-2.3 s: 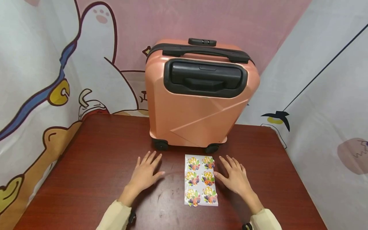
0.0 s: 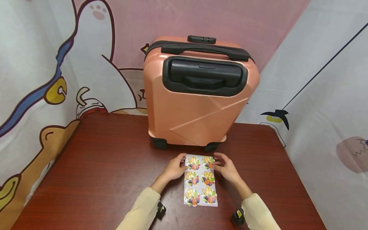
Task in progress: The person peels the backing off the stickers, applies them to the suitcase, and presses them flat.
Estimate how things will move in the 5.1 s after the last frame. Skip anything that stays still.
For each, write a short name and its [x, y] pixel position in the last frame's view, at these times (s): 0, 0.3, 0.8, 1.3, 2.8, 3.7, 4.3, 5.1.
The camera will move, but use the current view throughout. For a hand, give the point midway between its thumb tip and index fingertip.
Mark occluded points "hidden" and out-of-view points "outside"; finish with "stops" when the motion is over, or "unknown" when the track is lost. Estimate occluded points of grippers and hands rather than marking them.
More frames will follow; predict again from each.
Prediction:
right hand: [217, 161] [217, 161] [218, 161] [219, 160] [213, 157] [206, 160] [207, 161] [208, 163]

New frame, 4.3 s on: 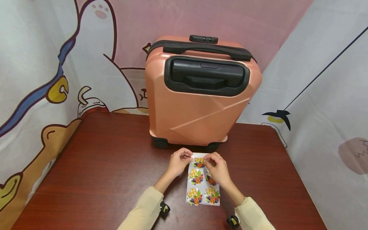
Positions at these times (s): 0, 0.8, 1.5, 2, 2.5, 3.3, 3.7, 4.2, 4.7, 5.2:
colorful fruit sticker: [199, 163] [199, 164] [202, 164] [202, 164] [196, 163] [192, 159] [188, 146] [180, 126] [176, 113] [172, 106]
left hand: [196, 157] [196, 155] [192, 157] [190, 159] [191, 159] [188, 158] [186, 146] [178, 128] [173, 114] [169, 108]
right hand: [208, 161] [209, 163] [211, 164] [211, 164] [205, 162] [202, 160] [199, 148] [190, 129] [187, 114] [181, 109]

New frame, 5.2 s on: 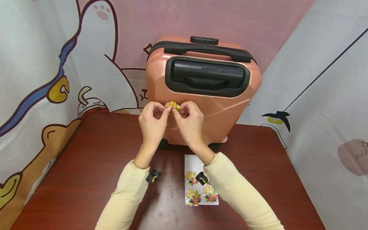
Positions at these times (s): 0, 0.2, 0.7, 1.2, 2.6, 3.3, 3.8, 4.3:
colorful fruit sticker: [173, 107] [171, 104] [170, 101] stops
left hand: [170, 108] [168, 106] [167, 103] [167, 101] [164, 99] [159, 102] [165, 104] [164, 104]
right hand: [181, 109] [180, 106] [178, 102] [178, 100] [183, 101] [189, 104] [180, 113] [173, 101]

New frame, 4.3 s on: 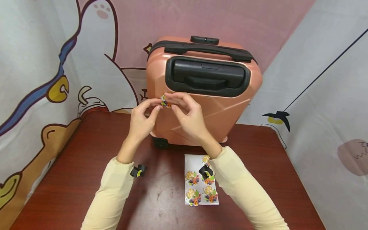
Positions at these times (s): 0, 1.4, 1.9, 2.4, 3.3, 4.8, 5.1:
left hand: [164, 104] [164, 104] [164, 105] [165, 105] [164, 105] [168, 111] [169, 117]
right hand: [174, 101] [175, 111] [177, 110] [182, 100] [184, 109] [196, 115] [199, 122]

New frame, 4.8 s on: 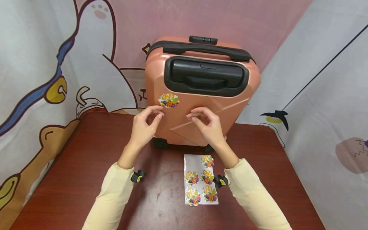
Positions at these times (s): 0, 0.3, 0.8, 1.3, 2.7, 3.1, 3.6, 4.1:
left hand: [166, 112] [168, 118] [174, 129] [182, 143] [188, 161] stops
right hand: [195, 115] [198, 122] [203, 133] [209, 147] [218, 161] [217, 161] stops

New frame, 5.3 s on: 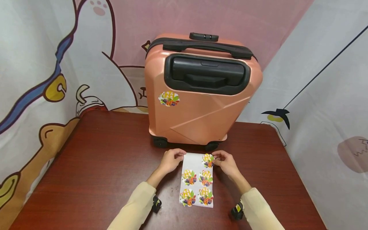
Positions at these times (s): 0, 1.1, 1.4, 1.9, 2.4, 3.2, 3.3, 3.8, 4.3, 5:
right hand: [217, 159] [219, 156] [218, 156] [218, 157] [218, 157] [218, 159] [218, 159] [219, 160] [220, 161] [225, 161]

